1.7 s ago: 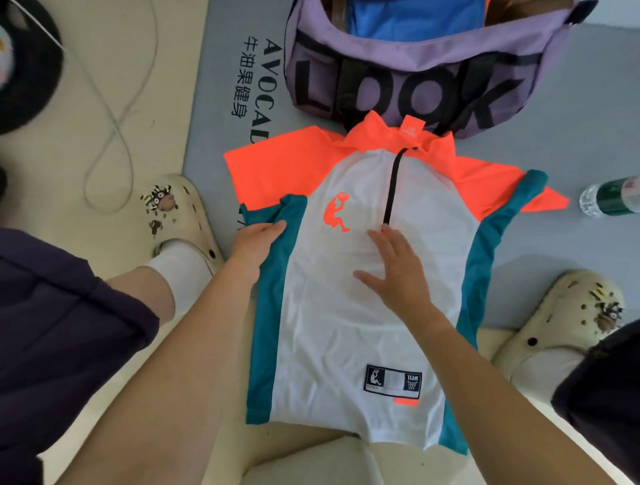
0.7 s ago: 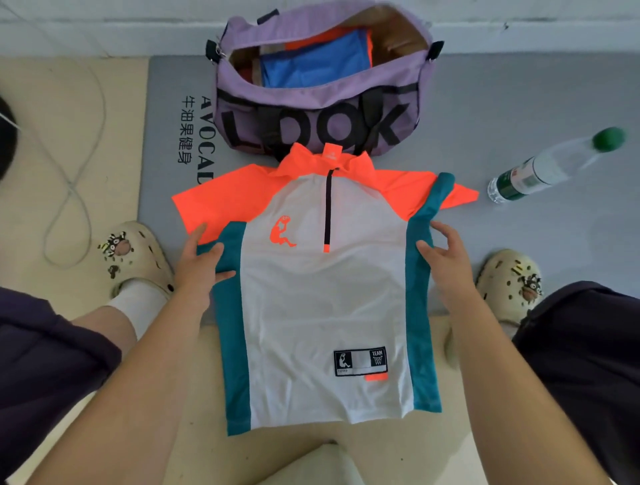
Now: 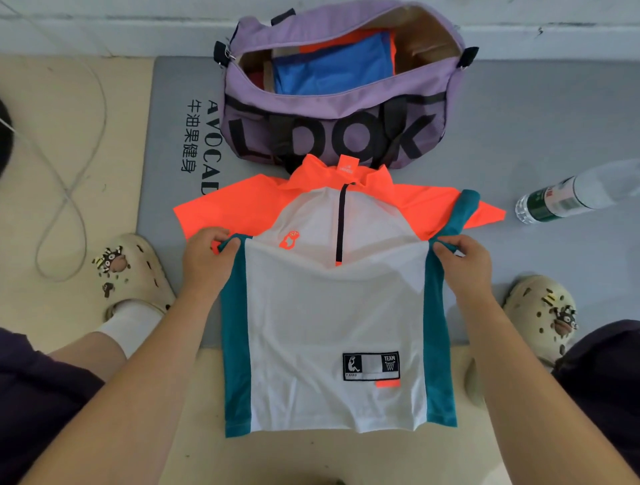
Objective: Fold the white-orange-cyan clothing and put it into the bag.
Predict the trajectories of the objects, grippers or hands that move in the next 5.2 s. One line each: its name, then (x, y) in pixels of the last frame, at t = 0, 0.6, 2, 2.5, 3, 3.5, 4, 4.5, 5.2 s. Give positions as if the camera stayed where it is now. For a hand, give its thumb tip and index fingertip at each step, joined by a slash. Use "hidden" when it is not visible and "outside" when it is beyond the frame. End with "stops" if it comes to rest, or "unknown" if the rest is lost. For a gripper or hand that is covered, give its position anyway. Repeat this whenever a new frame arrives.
white, orange and teal zip shirt: (338, 290) (338, 291) (359, 258) (356, 164) (337, 269) (338, 261) (340, 262) (339, 283) (337, 292)
left hand: (233, 239)/(233, 243) (253, 238)/(248, 238) (280, 175)/(200, 188) (266, 223)/(234, 200) (303, 319)/(278, 313) (292, 280)/(271, 254) (276, 231)/(251, 208) (298, 259)/(287, 229) (291, 222)/(266, 216)
right hand: (436, 246)/(436, 245) (427, 242)/(432, 238) (480, 146)/(554, 199) (482, 235)/(504, 241) (387, 328)/(410, 304) (389, 295)/(410, 272) (430, 232)/(470, 216) (374, 260)/(399, 229) (372, 229)/(391, 217)

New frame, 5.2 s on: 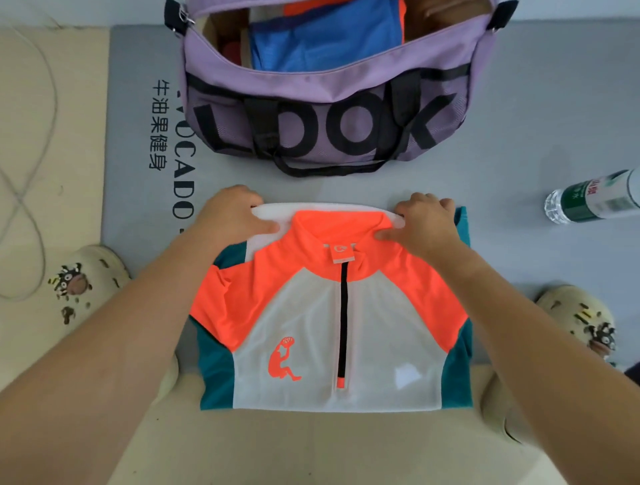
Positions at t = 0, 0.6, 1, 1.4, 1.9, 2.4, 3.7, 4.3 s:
white, orange and teal zip shirt: (336, 308) (337, 307) (339, 292) (340, 289) (339, 287) (342, 287) (340, 286) (333, 286)
left hand: (281, 227)/(251, 222) (267, 204)/(252, 195) (265, 200)/(249, 197) (299, 229)/(283, 220) (312, 218)/(301, 212) (329, 242)/(335, 225) (335, 237)/(330, 228) (389, 306)/(378, 259)
right hand: (376, 232)/(398, 217) (421, 212)/(436, 213) (434, 208)/(446, 211) (377, 218)/(395, 218) (377, 209)/(381, 196) (360, 240)/(353, 233) (355, 235)/(363, 231) (431, 256)/(469, 242)

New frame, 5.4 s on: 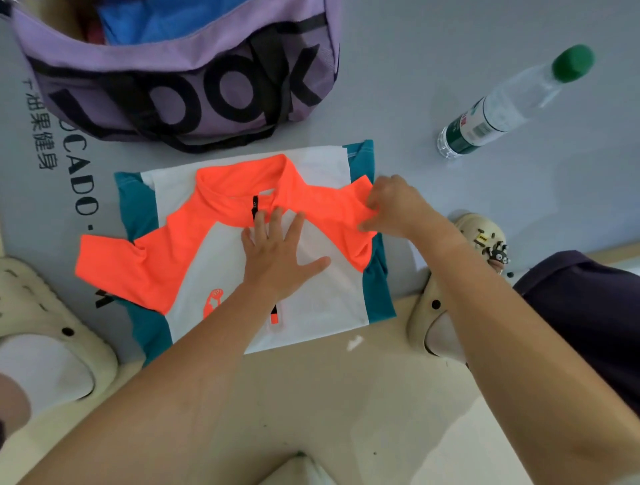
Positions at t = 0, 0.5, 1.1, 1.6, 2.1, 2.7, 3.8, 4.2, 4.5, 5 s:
left hand: (327, 255)/(298, 211) (329, 252)/(299, 209) (349, 259)/(346, 220) (335, 248)/(346, 242) (314, 276)/(303, 236) (294, 269)/(289, 256) (239, 260)/(222, 234) (187, 254)/(170, 225) (126, 271)/(104, 260) (150, 263)/(125, 277)
right hand: (361, 223)/(376, 214) (390, 249)/(410, 234) (402, 210)/(410, 211) (337, 238)/(336, 239) (351, 210)/(351, 201) (357, 294)/(375, 296) (283, 242)/(293, 210) (271, 252)/(280, 216) (214, 271)/(214, 230) (198, 258)/(202, 260)

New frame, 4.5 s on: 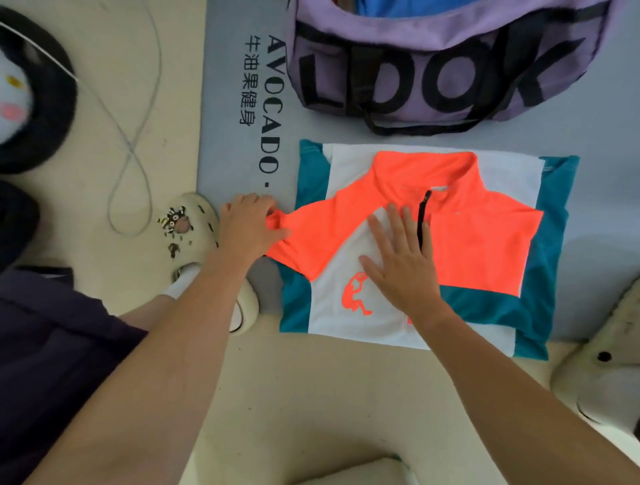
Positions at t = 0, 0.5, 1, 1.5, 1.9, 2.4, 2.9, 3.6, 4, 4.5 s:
left hand: (289, 232)/(273, 218) (325, 233)/(306, 241) (350, 226)/(357, 202) (334, 204)/(331, 204) (327, 199)/(324, 194) (388, 286)/(375, 269) (448, 339)/(452, 295) (445, 342)/(448, 294) (450, 339)/(450, 295) (537, 299)/(524, 301)
right hand: (365, 254)/(377, 215) (372, 241)/(369, 243) (399, 266)/(406, 256) (412, 250)/(410, 249) (410, 218)/(419, 226) (427, 253)/(438, 254) (527, 340)/(545, 346) (532, 324)/(558, 339) (528, 332)/(560, 355) (507, 324)/(519, 330)

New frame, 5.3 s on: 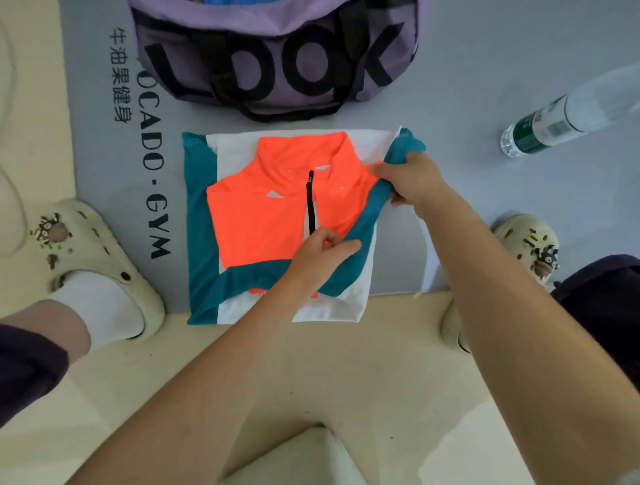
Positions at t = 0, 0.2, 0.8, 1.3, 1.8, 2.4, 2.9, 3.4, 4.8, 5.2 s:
white, orange and teal zip shirt: (292, 226) (266, 226) (238, 231) (245, 229) (285, 233) (286, 218) (285, 220) (285, 226) (295, 217) (299, 219)
left hand: (359, 241)/(342, 249) (330, 246)/(317, 244) (210, 260)/(203, 273) (203, 247)/(196, 268) (245, 185)/(230, 177) (243, 247)/(228, 261) (229, 294)/(221, 305) (222, 270)/(218, 271) (264, 227)/(252, 191) (266, 215)/(241, 219)
right hand: (373, 170)/(382, 175) (312, 171)/(317, 174) (178, 190)/(199, 192) (279, 210)/(296, 220) (313, 170)/(335, 172) (325, 226)/(345, 235) (343, 274)/(354, 289) (341, 276)/(362, 290) (311, 201)/(321, 165) (343, 224)/(353, 239)

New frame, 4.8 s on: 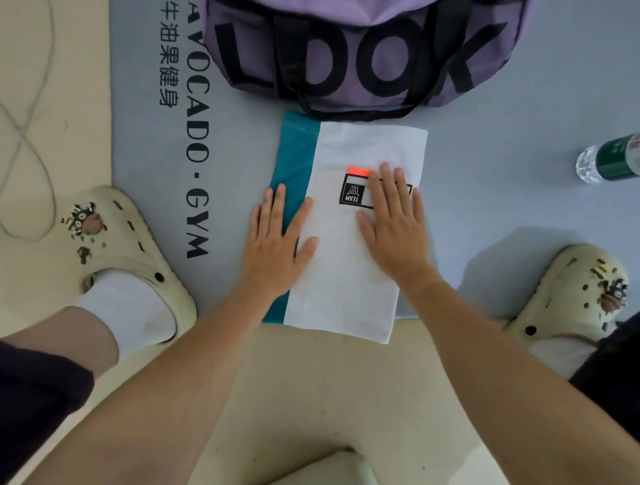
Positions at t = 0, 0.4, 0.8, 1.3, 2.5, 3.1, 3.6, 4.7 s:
white, orange and teal zip shirt: (345, 228) (348, 231) (372, 236) (368, 236) (365, 221) (377, 247) (365, 223) (365, 223)
left hand: (310, 236)/(300, 196) (314, 224)/(286, 225) (353, 226)/(333, 237) (327, 230)/(327, 223) (306, 216)/(308, 198) (317, 197)/(324, 185) (300, 253)/(286, 263) (336, 247)/(325, 248)
right hand: (364, 213)/(379, 175) (396, 241)/(405, 257) (414, 242)/(429, 246) (425, 239)/(425, 243) (431, 217)/(429, 195) (450, 192)/(445, 181) (409, 253)/(432, 260) (421, 250)/(426, 268)

